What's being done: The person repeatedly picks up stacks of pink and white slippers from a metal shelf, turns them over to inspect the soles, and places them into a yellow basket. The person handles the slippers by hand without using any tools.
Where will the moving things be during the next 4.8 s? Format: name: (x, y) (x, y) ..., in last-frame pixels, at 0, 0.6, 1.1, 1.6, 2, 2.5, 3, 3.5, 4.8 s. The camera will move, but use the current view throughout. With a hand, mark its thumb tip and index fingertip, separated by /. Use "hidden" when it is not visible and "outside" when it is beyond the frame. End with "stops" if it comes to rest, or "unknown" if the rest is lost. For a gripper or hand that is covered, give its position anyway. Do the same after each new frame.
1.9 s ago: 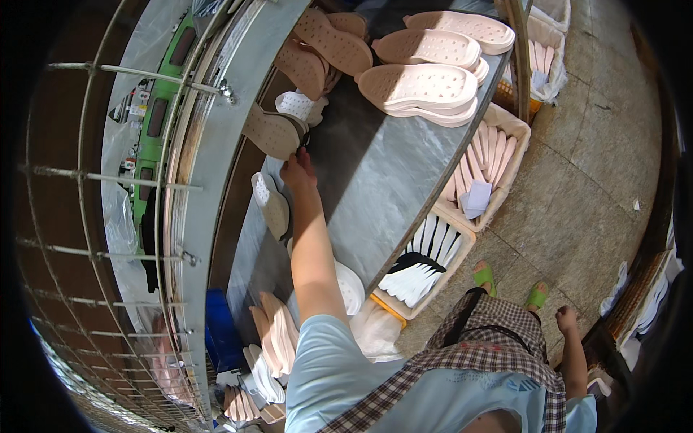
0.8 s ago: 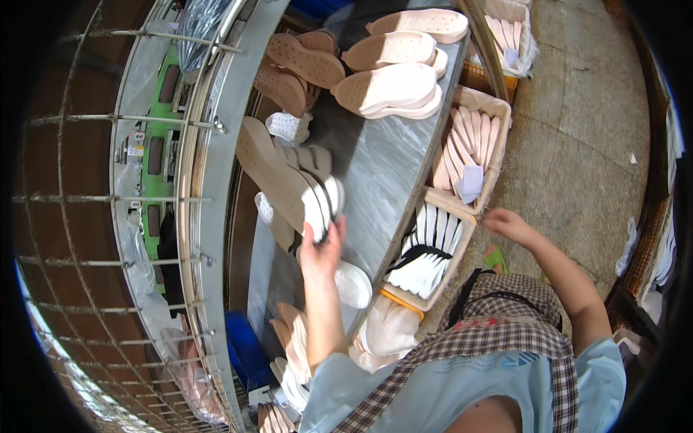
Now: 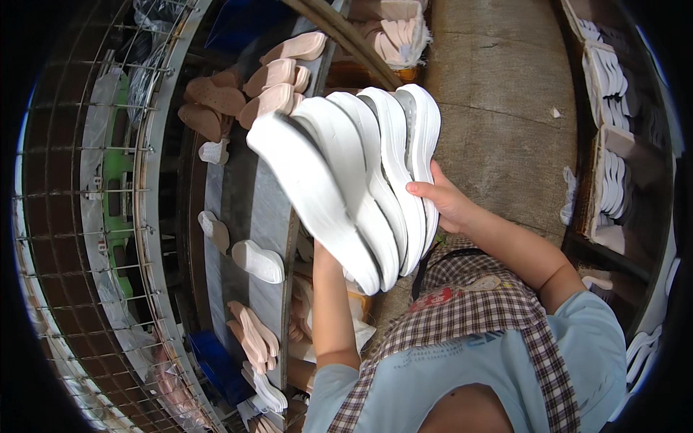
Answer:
stack of white soles with black tread: (355, 182) (410, 190) (435, 221) (427, 200) (392, 175) (384, 174) (443, 200) (436, 205) (418, 213)
left hand: (355, 208)/(354, 190) (410, 185)/(422, 171) (422, 206)/(438, 195) unknown
right hand: (408, 184)/(411, 159) (456, 182)/(463, 178) (471, 201)/(455, 225) (463, 198)/(472, 196) (445, 220)/(458, 167) (450, 230)/(457, 158) (458, 151)/(442, 113) (489, 185)/(468, 154) (480, 195)/(452, 180)

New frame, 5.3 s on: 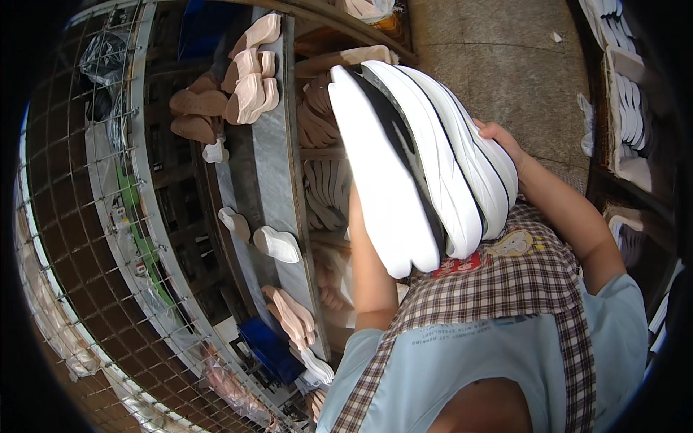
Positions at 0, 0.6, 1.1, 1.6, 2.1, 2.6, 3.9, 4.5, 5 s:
stack of white soles with black tread: (420, 168) (415, 169) (425, 182) (396, 206) (449, 217) (451, 264) (354, 185) (352, 191) (352, 191)
left hand: (357, 161)/(391, 133) (345, 174)/(375, 140) (388, 194)/(397, 172) (391, 243)/(378, 194) (396, 228)/(377, 180) (408, 277)/(425, 261) (360, 216)/(340, 203) (394, 228)/(384, 206) (251, 244)/(255, 246)
right hand: (479, 134)/(449, 119) (483, 135)/(450, 122) (481, 211)/(449, 120) (457, 221)/(419, 145) (439, 188)/(446, 195) (443, 250)/(458, 266) (476, 200)/(482, 200) (475, 192)/(479, 189) (499, 186)/(503, 182)

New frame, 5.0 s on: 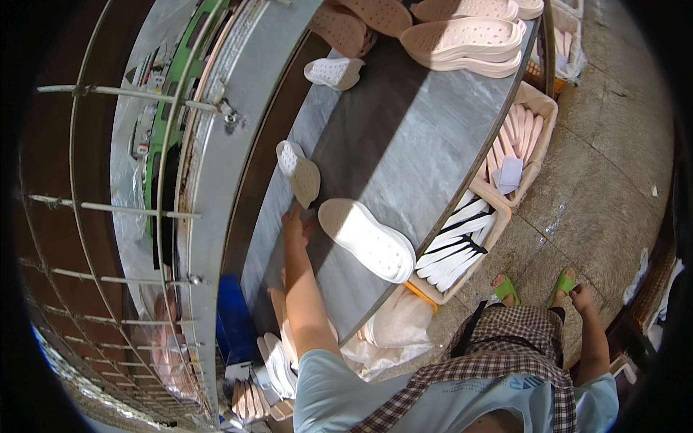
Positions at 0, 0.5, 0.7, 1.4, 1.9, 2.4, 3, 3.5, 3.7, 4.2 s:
white sole with black tread: (299, 173) (298, 116) (328, 75) (328, 107) (593, 234) (589, 270) (593, 255) (587, 256) (587, 260) (552, 273)
white sole with black tread: (334, 73) (334, 73) (344, 72) (359, 101) (638, 240) (613, 281) (626, 266) (632, 260) (633, 261) (608, 279)
left hand: (297, 205)/(298, 209) (295, 130)/(303, 129) (330, 79)/(330, 85) (326, 148)/(335, 138) (553, 321)/(542, 264) (582, 252)/(596, 251) (594, 256)/(593, 232) (589, 264)/(585, 228) (591, 264)/(588, 232) (585, 261)/(596, 240)
right hand: (572, 294)/(575, 291) (556, 312)/(559, 309) (558, 325)/(562, 322) (549, 262)/(553, 254) (635, 252)/(599, 199) (629, 248)/(593, 258) (633, 267)/(610, 246) (625, 299)/(619, 254) (626, 305)/(622, 260) (622, 330)/(618, 308)

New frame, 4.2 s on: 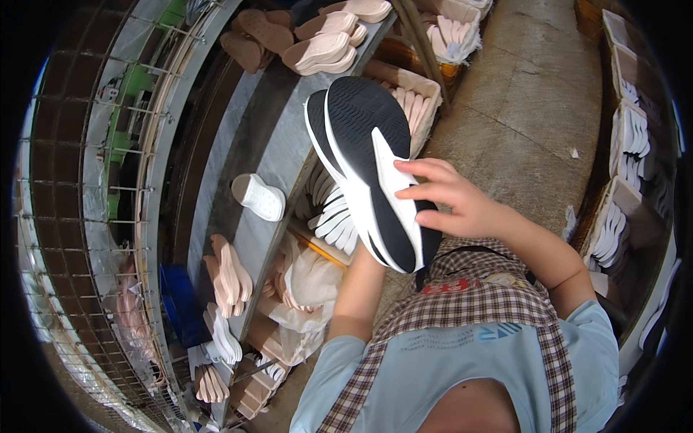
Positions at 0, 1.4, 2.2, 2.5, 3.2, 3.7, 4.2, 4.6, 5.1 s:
white sole with black tread: (338, 179) (324, 198) (257, 228) (256, 218) (243, 208) stops
white sole with black tread: (379, 173) (393, 152) (247, 195) (253, 188) (264, 180) stops
left hand: (393, 178)/(409, 165) (313, 203)/(332, 174) (250, 234)/(245, 240) (255, 227)/(254, 225) (292, 187)/(279, 176) (287, 86)/(280, 81) (276, 64)/(282, 67) (263, 51)/(266, 54) (263, 45)/(254, 48)
right hand: (423, 216)/(406, 196) (437, 161)/(402, 146) (255, 180)/(256, 182) (258, 178)/(261, 180) (449, 212)/(450, 209) (532, 212)/(534, 213) (506, 155)/(509, 157) (510, 169)/(513, 169) (517, 158)/(518, 159)

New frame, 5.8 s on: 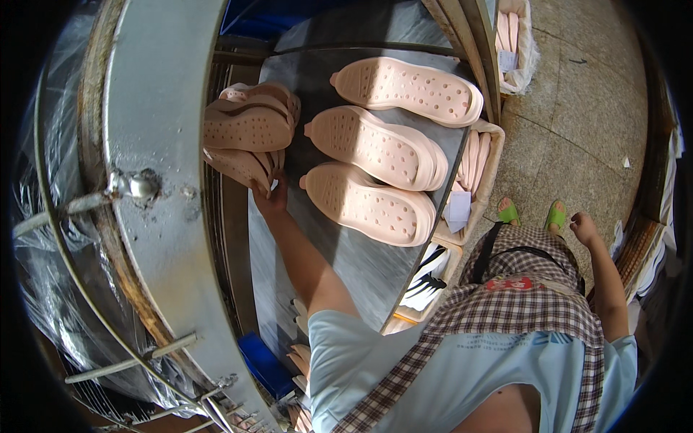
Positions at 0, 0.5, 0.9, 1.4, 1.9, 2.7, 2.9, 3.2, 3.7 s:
stack of pink soles: (244, 169) (265, 213) (364, 322) (493, 305) (584, 247) (594, 249) (594, 252) (596, 252) (605, 252)
left hand: (249, 180)/(259, 169) (275, 245)/(284, 236) (393, 364)/(399, 348) (476, 335)/(472, 313) (547, 217)/(544, 194) (579, 224)/(584, 210) (580, 226)/(585, 213) (585, 231)/(587, 212) unknown
right hand: (573, 225)/(574, 219) (560, 215)/(559, 206) (450, 285)/(446, 278) (538, 280)/(508, 243) (630, 238)/(608, 175) (614, 213)/(589, 232) (615, 217)/(589, 235) (616, 216)/(590, 232) (637, 229)/(613, 205)

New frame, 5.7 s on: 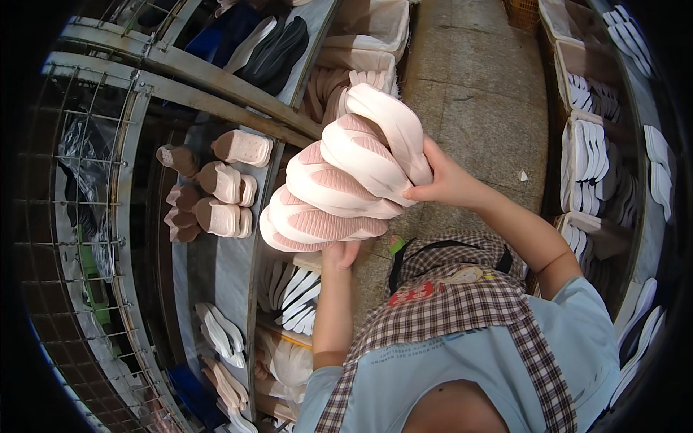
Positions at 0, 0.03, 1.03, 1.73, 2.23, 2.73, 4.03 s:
stack of pink soles: (346, 173) (346, 173) (342, 182) (333, 196) (335, 201) (330, 195) (346, 178)
left hand: (327, 214)/(343, 194) (326, 214)/(343, 193) (330, 209)/(351, 189) (340, 211)/(363, 192) unknown
right hand: (407, 192)/(399, 132) (407, 192)/(399, 132) (407, 197)/(391, 132) (409, 204)/(377, 136) (410, 205)/(374, 141) (409, 203)/(373, 137) (413, 176)/(384, 112)

